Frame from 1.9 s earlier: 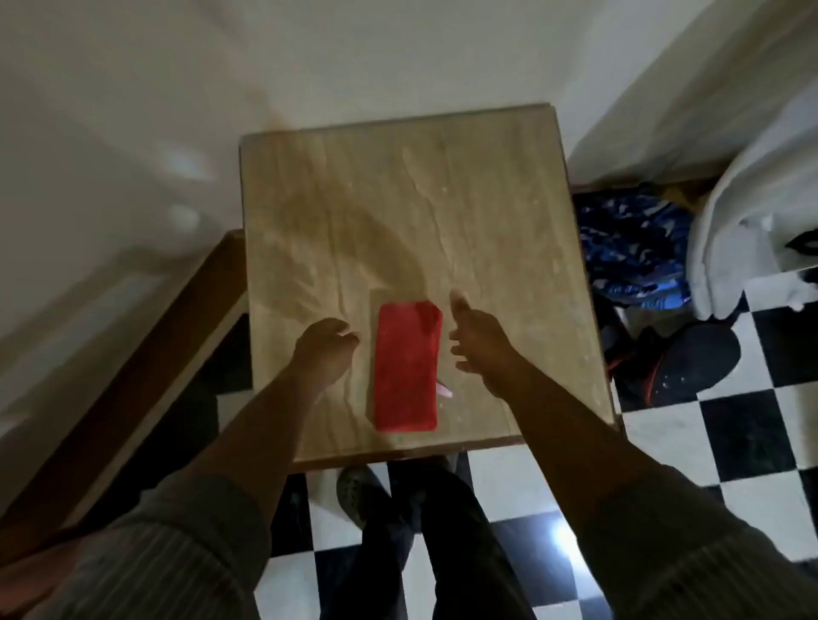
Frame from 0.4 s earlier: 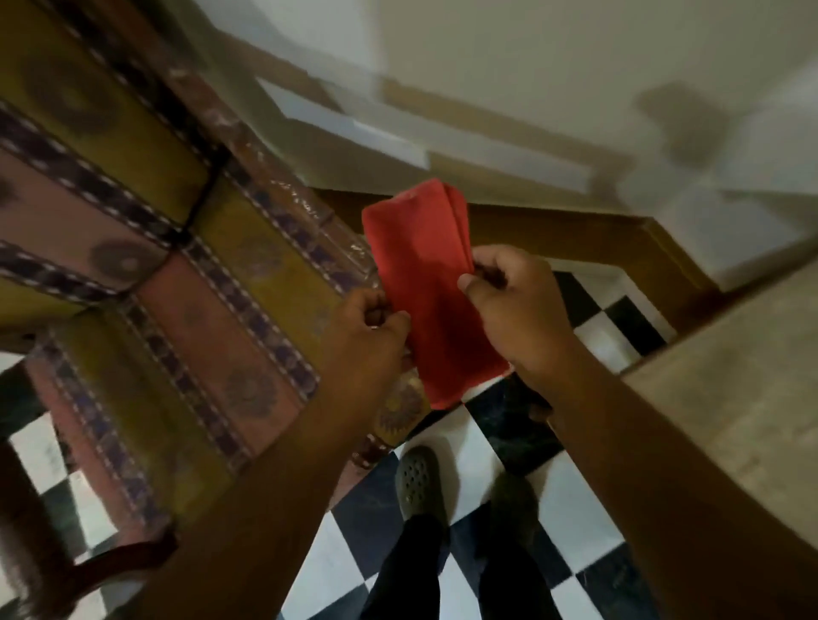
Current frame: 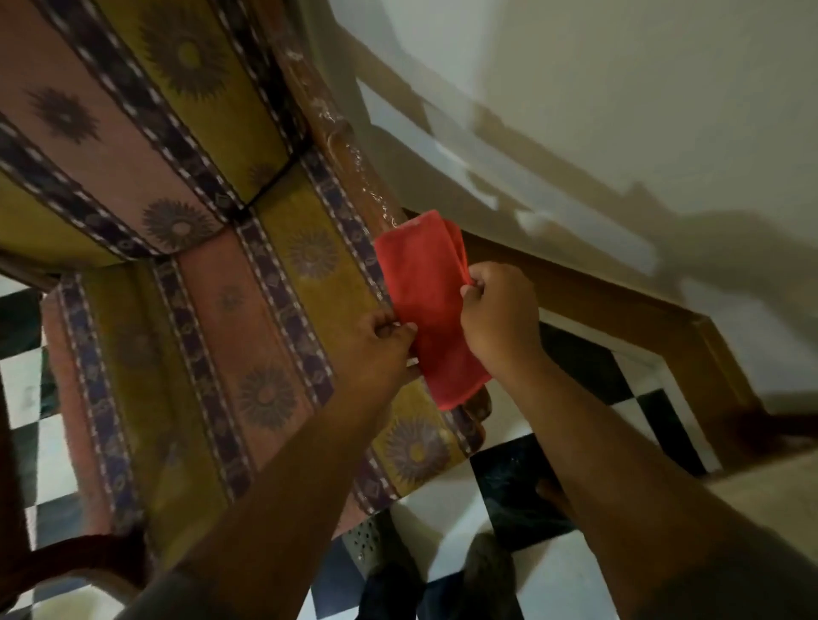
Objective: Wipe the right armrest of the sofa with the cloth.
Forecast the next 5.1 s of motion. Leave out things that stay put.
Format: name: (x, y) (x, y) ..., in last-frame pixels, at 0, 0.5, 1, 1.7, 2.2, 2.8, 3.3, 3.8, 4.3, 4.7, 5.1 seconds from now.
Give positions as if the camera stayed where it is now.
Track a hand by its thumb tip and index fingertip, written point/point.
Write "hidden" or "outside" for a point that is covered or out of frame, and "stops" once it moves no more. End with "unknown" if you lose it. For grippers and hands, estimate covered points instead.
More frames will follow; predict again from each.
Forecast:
red cloth: (432, 309) (420, 299) (396, 271) (379, 243) (362, 189) (332, 160) (315, 109) (305, 98) (314, 97) (319, 108) (321, 108)
left hand: (408, 325)/(408, 316) (373, 345)/(358, 291) (368, 348)/(354, 290) (364, 350)/(351, 294) (366, 351)/(353, 288) (322, 285)/(309, 231) stops
right hand: (467, 283)/(463, 272) (399, 302)/(402, 245) (384, 254)/(398, 201) (365, 229)/(367, 181) (340, 159)/(355, 113) (316, 146)/(320, 93) (285, 87)/(286, 41) (271, 77)/(272, 36) (284, 93)/(268, 38) (289, 101)/(277, 49) (292, 82)/(297, 38)

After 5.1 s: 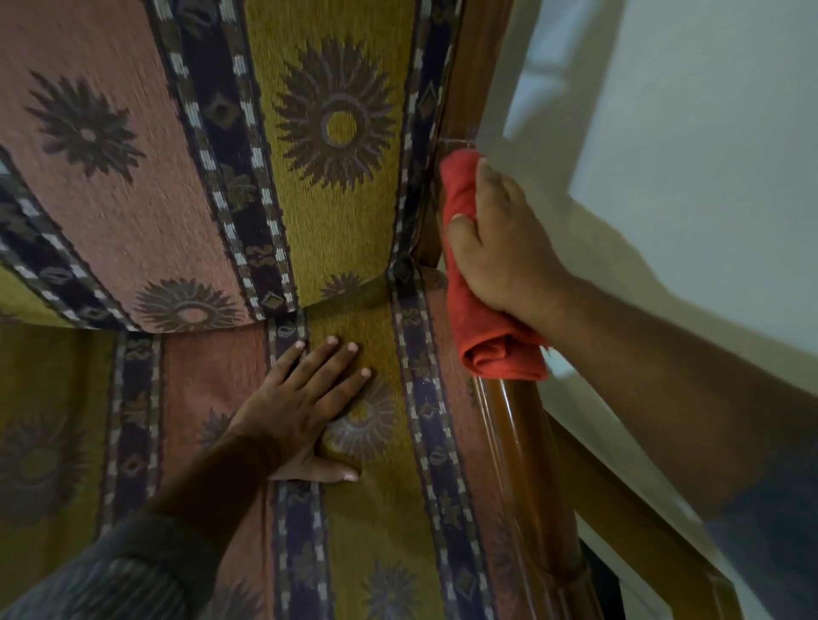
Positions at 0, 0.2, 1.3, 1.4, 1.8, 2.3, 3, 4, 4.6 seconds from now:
red cloth: (483, 268) (485, 261) (497, 320) (493, 303) (511, 421) (505, 399) (527, 477) (489, 323) (494, 326)
left hand: (358, 477)/(358, 372) (358, 477)/(358, 372) (362, 468)/(355, 360) (362, 470)/(355, 363) (361, 478)/(346, 375) (364, 486)/(346, 369) (383, 525)/(372, 402) (378, 537)/(365, 412) (381, 540)/(364, 417)
right hand: (454, 213)/(481, 157) (440, 210)/(464, 148) (446, 286)/(455, 209) (440, 270)/(452, 192) (465, 388)/(474, 302) (460, 354)/(482, 277) (487, 444)/(498, 356) (429, 274)/(469, 197) (443, 259)/(472, 187)

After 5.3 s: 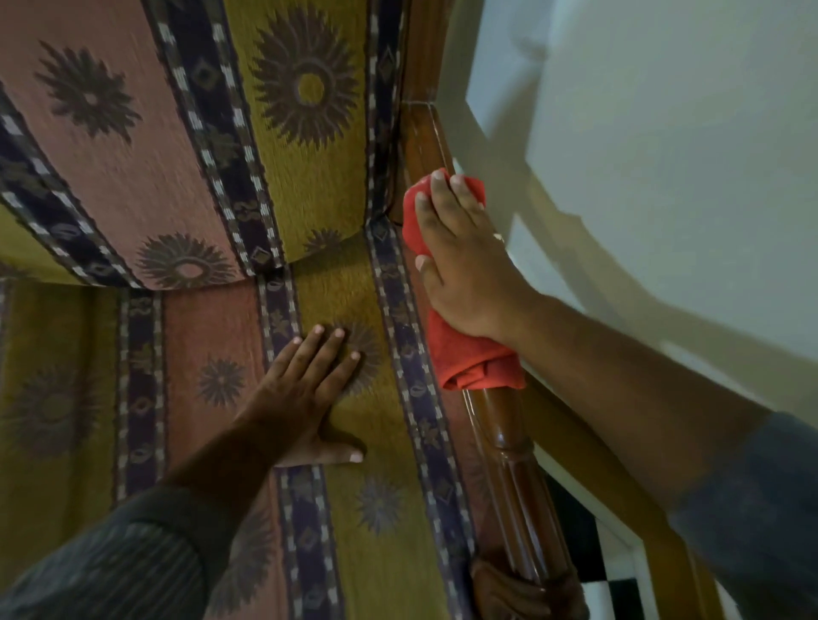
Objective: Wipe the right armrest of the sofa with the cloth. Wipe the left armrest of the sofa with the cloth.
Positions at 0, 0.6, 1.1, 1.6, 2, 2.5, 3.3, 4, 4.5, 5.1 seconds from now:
red cloth: (460, 285) (507, 470) (507, 484) (219, 552) outside outside outside outside outside outside
left hand: (364, 454)/(347, 359) (358, 458)/(343, 353) (486, 488)/(495, 527) (130, 543)/(154, 558) outside outside outside outside outside outside
right hand: (420, 254)/(423, 185) (469, 440)/(469, 364) (551, 418)/(534, 460) (285, 441)/(283, 448) outside outside (23, 542)/(36, 452) (29, 536)/(30, 447) (20, 520)/(55, 423) (13, 521)/(39, 410)

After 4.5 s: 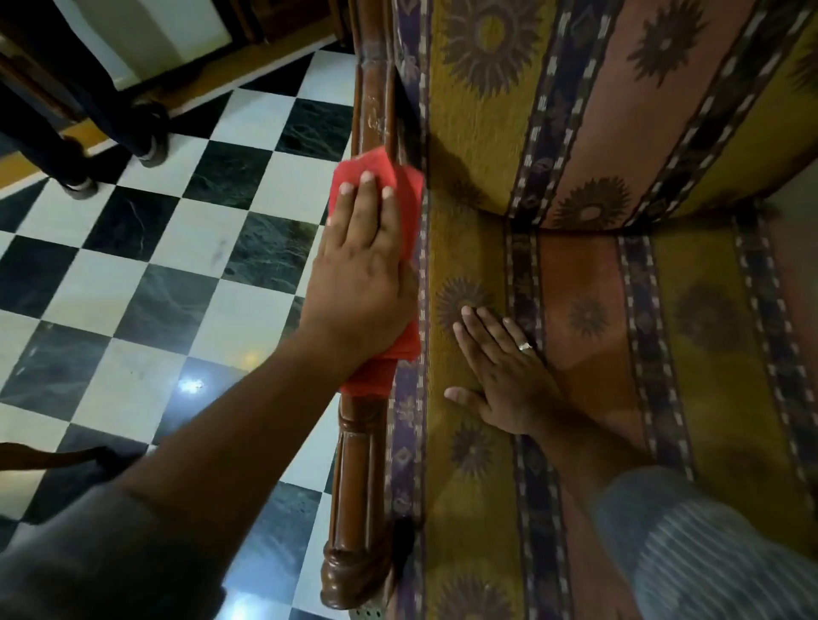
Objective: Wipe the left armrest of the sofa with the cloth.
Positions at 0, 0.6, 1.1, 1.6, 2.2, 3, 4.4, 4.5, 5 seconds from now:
red cloth: (376, 271) (369, 364) (381, 161) (379, 162) (380, 138) (380, 152) stops
left hand: (410, 254)/(384, 183) (420, 354)/(402, 270) (435, 150)/(389, 67) (440, 147)/(377, 62) (449, 136)/(378, 44) (459, 143)/(373, 53) (469, 150)/(391, 57) (470, 161)/(390, 66) (469, 154)/(387, 58)
right hand: (448, 387)/(463, 321) (451, 386)/(455, 309) (443, 354)/(444, 277) stops

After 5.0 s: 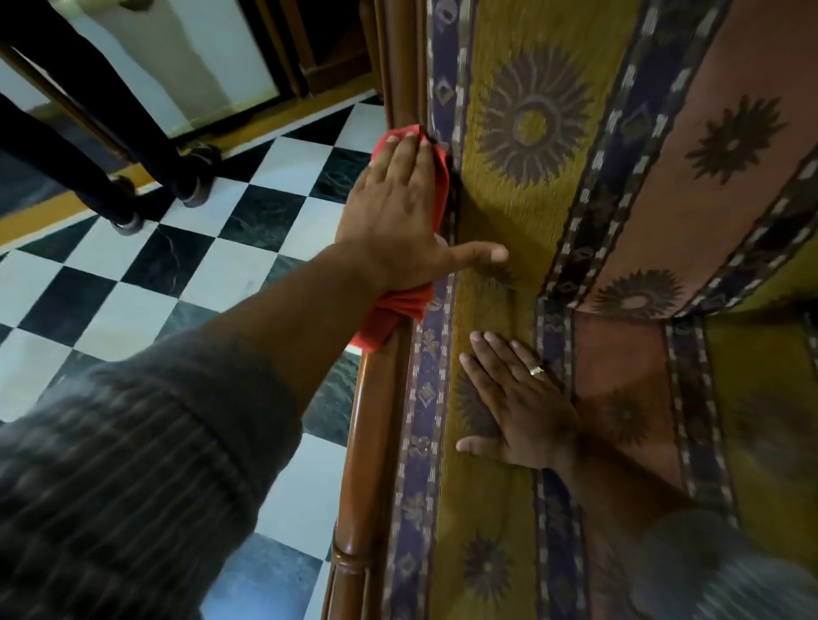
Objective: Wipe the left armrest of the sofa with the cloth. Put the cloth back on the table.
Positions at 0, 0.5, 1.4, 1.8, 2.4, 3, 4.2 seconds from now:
red cloth: (401, 238) (401, 234) (385, 336) (375, 414) (342, 613) (344, 601) hidden
left hand: (500, 251)/(418, 143) (503, 260)/(418, 139) (458, 334)/(412, 242) (431, 386)/(411, 300) outside/(404, 502) (316, 552)/(324, 570) unknown
right hand: (456, 444)/(469, 353) (455, 440)/(468, 351) (456, 443)/(470, 354) (456, 439)/(475, 358) (456, 524)/(489, 462) (395, 569)/(405, 535) unknown

